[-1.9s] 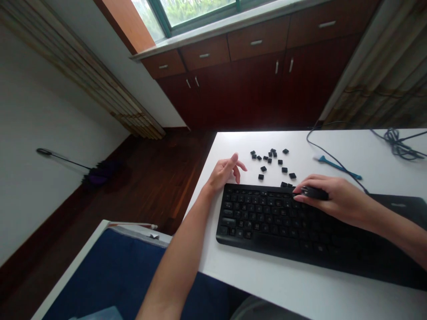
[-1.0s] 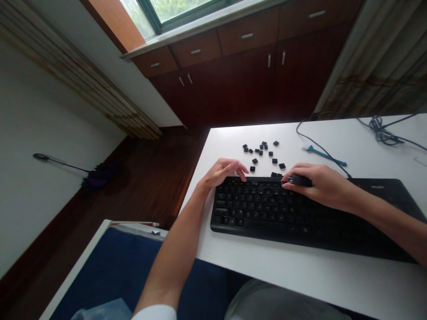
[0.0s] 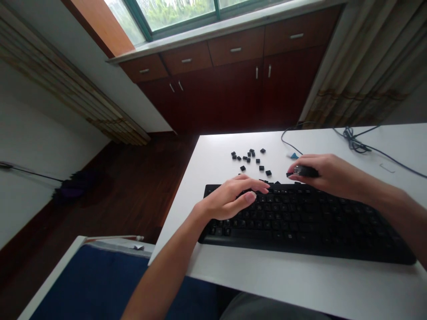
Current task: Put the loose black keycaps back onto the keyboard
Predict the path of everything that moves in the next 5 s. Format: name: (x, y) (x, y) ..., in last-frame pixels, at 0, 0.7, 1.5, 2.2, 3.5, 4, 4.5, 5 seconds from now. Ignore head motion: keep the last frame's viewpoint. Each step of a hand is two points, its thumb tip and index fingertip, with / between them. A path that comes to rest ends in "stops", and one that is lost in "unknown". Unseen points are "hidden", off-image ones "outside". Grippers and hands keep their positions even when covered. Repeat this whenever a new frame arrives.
black-handled screwdriver: (306, 172) (306, 176) (289, 185) (284, 189) (310, 167) (282, 164) (274, 169) (277, 167)
black keycap: (288, 174) (287, 178) (272, 186) (268, 190) hidden hidden hidden hidden
black keycap: (238, 175) (238, 175) (238, 175) (238, 175) (238, 175) (238, 175) (244, 167) (240, 160)
left hand: (256, 194)/(271, 189) (221, 156)/(246, 163) (255, 188)/(255, 185) (255, 189)/(255, 186) (209, 151)/(227, 158) (241, 176)/(238, 171) (244, 169)/(244, 169) (236, 161)/(240, 156)
right hand: (293, 177)/(290, 174) (293, 181)/(288, 179) (277, 188)/(273, 185) (273, 192)/(270, 190) (270, 161)/(294, 186) (268, 169)/(276, 171) (266, 175)/(272, 173) (269, 172)/(269, 167)

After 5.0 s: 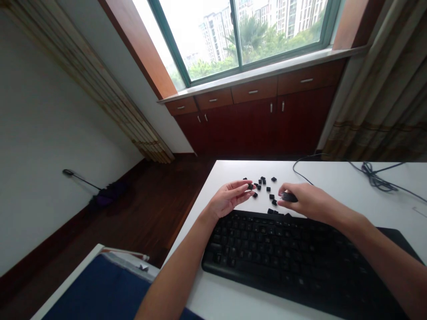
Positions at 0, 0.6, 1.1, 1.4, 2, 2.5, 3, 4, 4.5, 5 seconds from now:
black-handled screwdriver: (289, 197) (273, 204) (259, 243) (261, 275) (256, 281) (229, 253) (291, 200) (276, 200) (272, 200) (272, 202)
black keycap: (251, 187) (259, 201) (237, 224) (232, 255) hidden hidden hidden hidden hidden hidden
black keycap: (255, 195) (255, 195) (255, 195) (255, 195) (255, 195) (255, 195) (255, 195) (244, 190) (241, 189) (239, 190)
black keycap: (274, 202) (274, 202) (274, 202) (274, 202) (274, 202) (274, 202) (274, 202) (266, 199) (261, 201) (261, 200)
left hand: (247, 187)/(251, 183) (256, 202)/(258, 194) (236, 235)/(240, 221) (225, 261)/(230, 243) (219, 269)/(223, 251) (215, 259)/(221, 243) (215, 256)/(219, 240) (241, 187)/(247, 188) (236, 188)/(243, 187) (234, 189)/(240, 185)
right hand: (280, 202)/(281, 197) (265, 208)/(255, 198) (250, 241)/(236, 230) (256, 268)/(239, 254) (268, 276)/(241, 261) (221, 238)/(232, 274) (273, 201)/(283, 202) (266, 203)/(266, 199) (264, 203)/(262, 199) (266, 204)/(263, 200)

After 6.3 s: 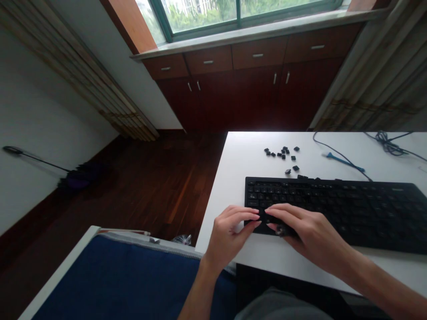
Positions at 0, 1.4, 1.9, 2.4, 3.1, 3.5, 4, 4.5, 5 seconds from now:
black-handled screwdriver: (285, 231) (303, 234) (296, 240) (296, 242) (324, 211) (335, 163) (303, 171) (303, 169) (298, 210)
black keycap: (288, 172) (288, 172) (288, 172) (288, 172) (288, 172) (288, 172) (288, 173) (280, 186) (269, 205)
left hand: (257, 224)/(261, 219) (281, 251)/(276, 224) (275, 246)/(272, 222) (272, 240)/(269, 217) (246, 215)/(246, 201) (250, 217)/(251, 204) (251, 216)/(252, 205) (251, 217)/(252, 204) (268, 222)/(269, 204)
right hand: (283, 227)/(266, 213) (301, 229)/(285, 220) (297, 232)/(278, 226) (294, 234)/(280, 228) (288, 195)/(310, 227) (311, 164)/(312, 167) (292, 173)/(288, 173) (291, 173)/(292, 172) (277, 211)/(264, 202)

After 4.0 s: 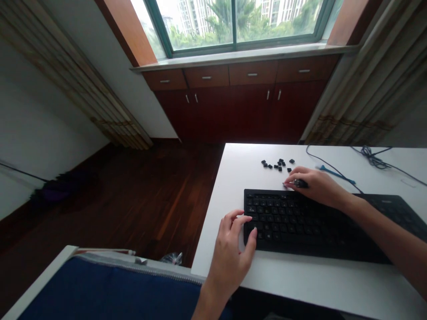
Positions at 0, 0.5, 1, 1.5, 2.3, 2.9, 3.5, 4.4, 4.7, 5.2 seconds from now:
black-handled screwdriver: (300, 183) (300, 181) (300, 225) (298, 236) (323, 248) (372, 210) (351, 207) (352, 212) (415, 176) (349, 167)
black keycap: (286, 185) (280, 198) (271, 219) (266, 225) (290, 232) (347, 206) (328, 201) hidden hidden hidden
left hand: (251, 231)/(252, 219) (252, 232)/(252, 218) (270, 237)/(270, 218) (262, 233)/(265, 222) (282, 239)/(291, 229) (339, 210)/(351, 206) (302, 192)/(302, 188) (298, 190)/(297, 190) (297, 189)/(297, 189) (303, 184)/(298, 185)
right hand: (290, 185)/(286, 185) (289, 185)/(289, 183) (279, 226)/(265, 216) (278, 238)/(267, 216) (300, 246)/(291, 231) (348, 216)/(340, 195) (339, 207)/(328, 200) (336, 209)/(333, 209) (366, 171)/(383, 197) (331, 170)/(347, 179)

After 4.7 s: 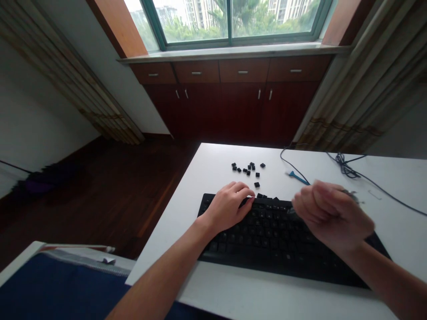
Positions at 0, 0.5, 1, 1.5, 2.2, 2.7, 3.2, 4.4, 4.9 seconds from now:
black-handled screwdriver: (350, 197) (306, 179) (291, 185) (294, 180) (297, 177) (283, 183) (279, 186) (277, 187) (295, 175)
black keycap: hidden hidden hidden hidden hidden (239, 170) (237, 171) (248, 160) (274, 166)
black keycap: (264, 196) (268, 194) (272, 193) (268, 186) stops
black keycap: (276, 199) (276, 199) (278, 196) (273, 189) stops
left hand: (253, 199)/(256, 198) (260, 194)/(258, 194) (279, 180)/(276, 194) (224, 190)/(220, 176) (222, 183)/(219, 172) (246, 175)/(248, 172) (243, 175)/(248, 173) (247, 157)/(250, 156) (274, 167)/(274, 164)
right hand: (306, 188)/(321, 218) (287, 181)/(304, 191) (277, 190)/(283, 198) (282, 190)/(284, 176) (283, 188)/(284, 172) (274, 190)/(272, 179) (273, 189)/(270, 182) (273, 186)/(267, 182) (276, 172)/(275, 168)

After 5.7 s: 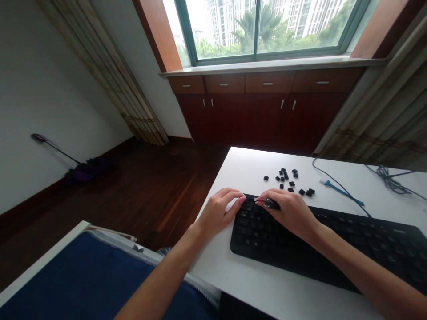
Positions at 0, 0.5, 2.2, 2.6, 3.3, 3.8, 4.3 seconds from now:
black-handled screwdriver: (272, 204) (264, 213) (316, 178) (300, 186) (308, 169) (306, 169) (302, 175)
left hand: (243, 201)/(247, 198) (243, 204)/(247, 204) (246, 196)/(249, 191) (287, 189)/(287, 184) (282, 154)/(282, 165) (283, 163)/(287, 162) (279, 165)/(282, 164)
right hand: (263, 204)/(259, 204) (267, 212)/(251, 204) (298, 182)/(304, 183) (291, 192)/(290, 189) (289, 169)/(288, 161) (289, 168)/(287, 160) (286, 171)/(280, 161)

